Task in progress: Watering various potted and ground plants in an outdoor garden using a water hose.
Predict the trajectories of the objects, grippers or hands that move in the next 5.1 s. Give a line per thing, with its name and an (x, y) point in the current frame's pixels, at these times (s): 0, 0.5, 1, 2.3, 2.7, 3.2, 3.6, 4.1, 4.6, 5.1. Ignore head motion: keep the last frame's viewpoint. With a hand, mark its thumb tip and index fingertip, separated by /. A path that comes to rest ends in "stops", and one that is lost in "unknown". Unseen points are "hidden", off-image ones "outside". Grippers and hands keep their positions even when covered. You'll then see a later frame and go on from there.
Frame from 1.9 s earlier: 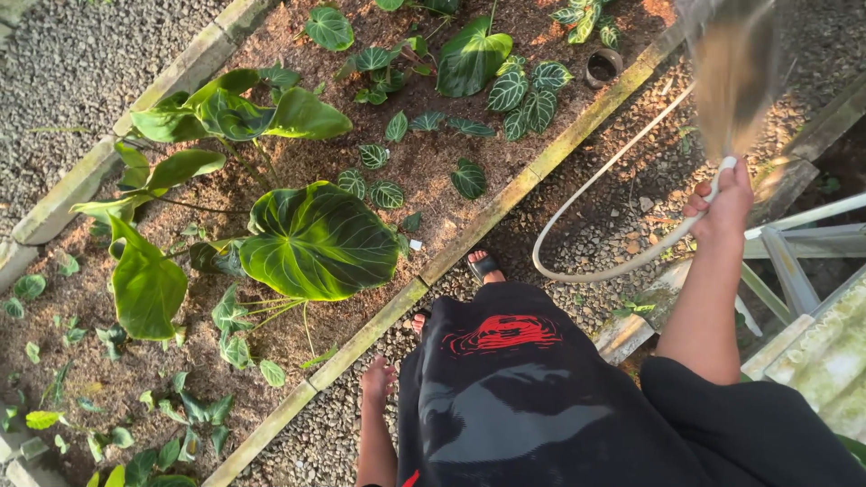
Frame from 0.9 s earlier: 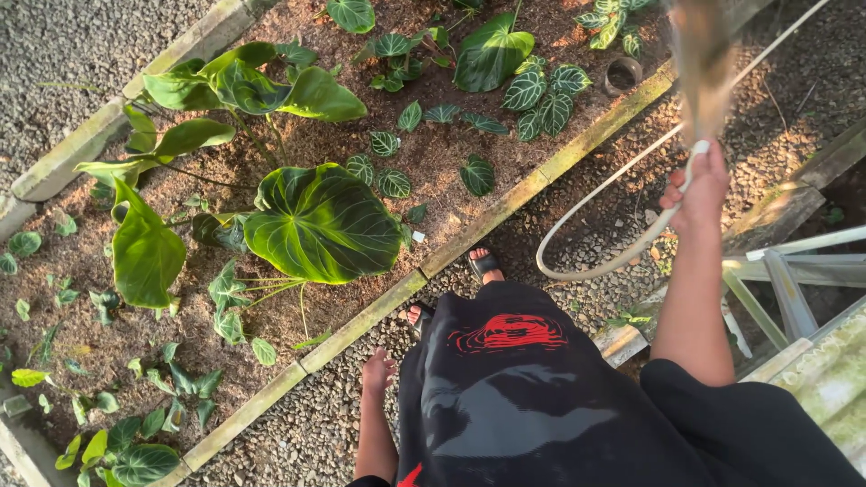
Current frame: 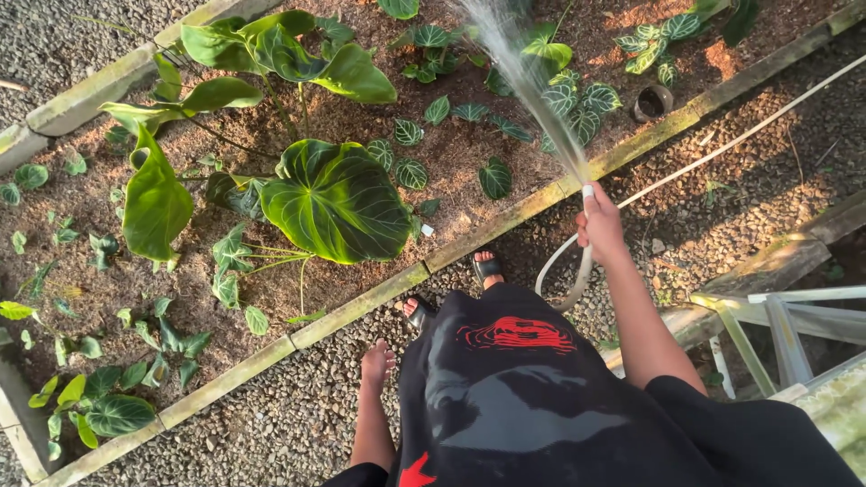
white garden hose: (559, 252) (551, 244) (547, 255) (539, 257) (541, 256) (541, 259) (542, 253) (550, 246) stops
left hand: (383, 337)/(391, 343) (384, 341)/(391, 346) (388, 344)/(395, 349) stops
right hand: (590, 197)/(586, 180) (688, 170)/(683, 153) (589, 178)/(583, 161) (550, 172)/(540, 156) (568, 165)/(559, 149) (545, 169)/(534, 155) (602, 151)/(593, 136) (669, 147)/(665, 135) (708, 149)/(715, 132) (673, 155)/(667, 138)

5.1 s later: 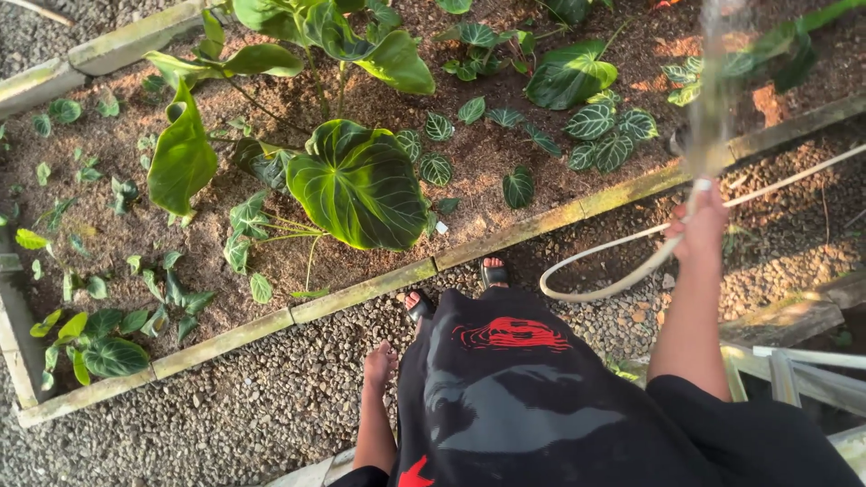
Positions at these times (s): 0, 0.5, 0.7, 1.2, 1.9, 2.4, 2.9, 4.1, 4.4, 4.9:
white garden hose: (570, 258) (573, 264) (567, 275) (581, 266) (610, 256) (608, 258) (573, 269) (583, 271) (597, 259) (595, 260)
left hand: (386, 338)/(394, 345) (384, 336)/(390, 342) (384, 333)/(391, 338) (385, 327)/(392, 334) (386, 322)/(392, 328) (387, 322)/(392, 329) (392, 327)/(398, 337) (392, 316)/(398, 328) (390, 326)/(393, 333) (388, 319)/(392, 327)
right hand: (708, 194)/(705, 175) (608, 211)/(608, 191) (580, 226)/(578, 208) (622, 229)/(617, 212) (569, 247)/(566, 229) (561, 253)/(556, 236) (688, 260)/(688, 246) (619, 283)/(618, 268) (582, 285)/(581, 269) (579, 287)/(575, 272)

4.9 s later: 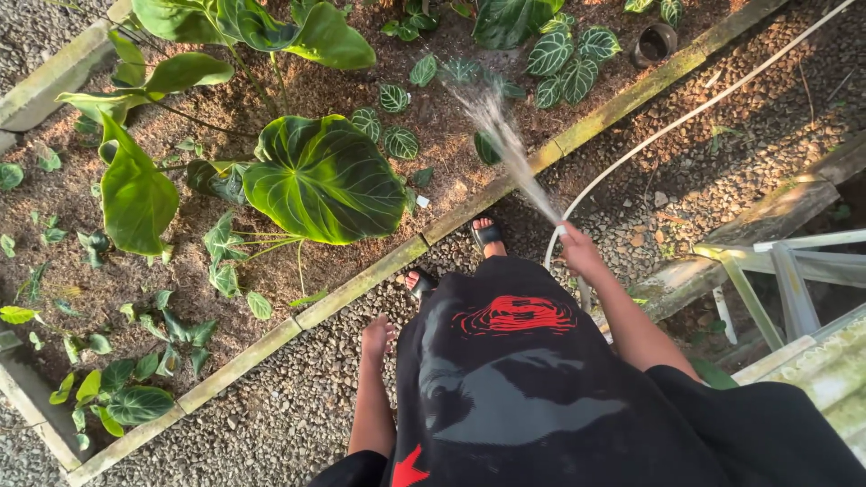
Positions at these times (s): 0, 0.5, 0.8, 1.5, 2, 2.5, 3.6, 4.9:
white garden hose: (574, 204) (577, 204) (577, 207) (569, 212) (602, 194) (595, 203) (619, 183) (601, 201)
left hand: (383, 312)/(390, 317) (382, 312)/(389, 317) (382, 313)/(388, 315) (386, 313)/(392, 322) (389, 298)/(393, 302) (388, 297)/(393, 305) (391, 293)/(391, 298) (397, 292)/(399, 302)
right hand: (563, 236)/(556, 221) (575, 232)/(571, 217) (556, 236)/(548, 223) (644, 220)/(646, 205) (591, 238)/(587, 224) (625, 227)/(626, 211) (607, 236)/(609, 221) (642, 227)/(640, 211)

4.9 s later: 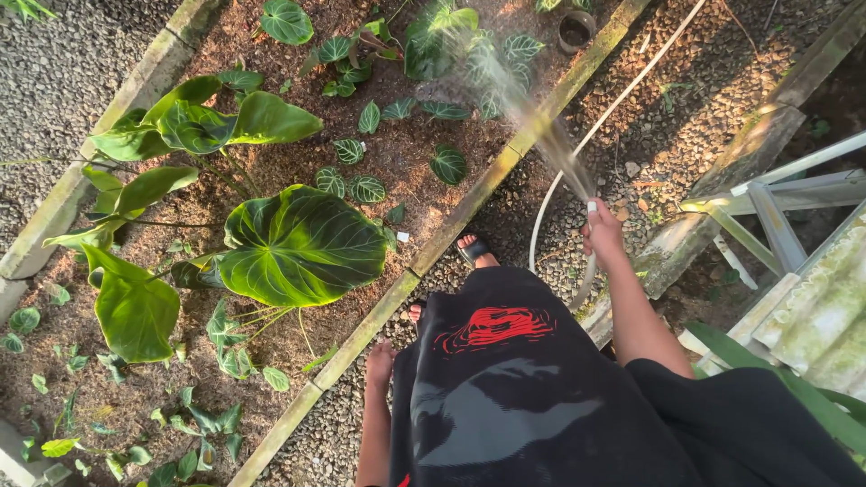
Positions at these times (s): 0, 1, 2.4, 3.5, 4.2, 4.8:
white garden hose: (548, 198) (547, 198) (546, 194) (543, 189) (545, 179) (534, 195)
right hand: (592, 212)/(588, 197) (581, 214)/(578, 200) (540, 235)/(532, 222) (534, 232)/(524, 220) (545, 213)/(541, 197) (565, 196)/(560, 185)

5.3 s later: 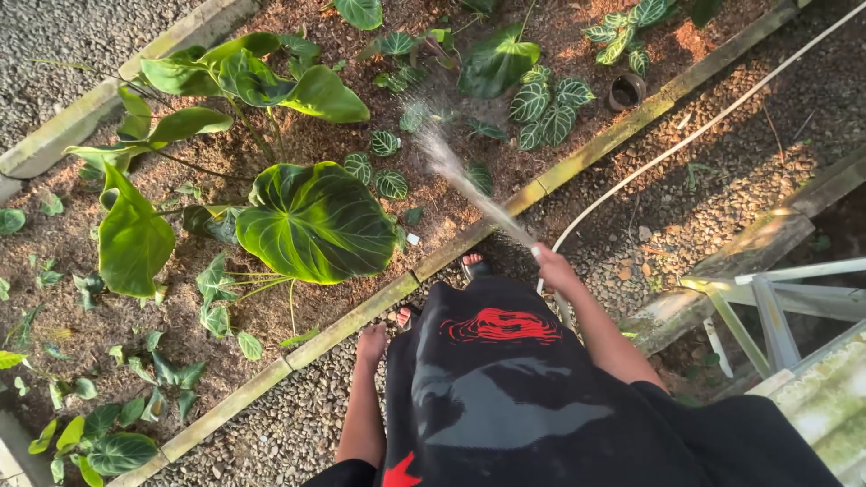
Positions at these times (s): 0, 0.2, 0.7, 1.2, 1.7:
white garden hose: (574, 225) (572, 222) (558, 223) (550, 231) (508, 252)
left hand: (385, 319)/(386, 325) (388, 318)/(390, 328) (389, 329)/(393, 334) (391, 361)/(393, 366) (403, 372)/(411, 379)
right hand: (538, 255)/(533, 243) (539, 254)/(534, 243) (501, 232)/(492, 220) (453, 238)/(444, 230) (454, 205)/(445, 193)

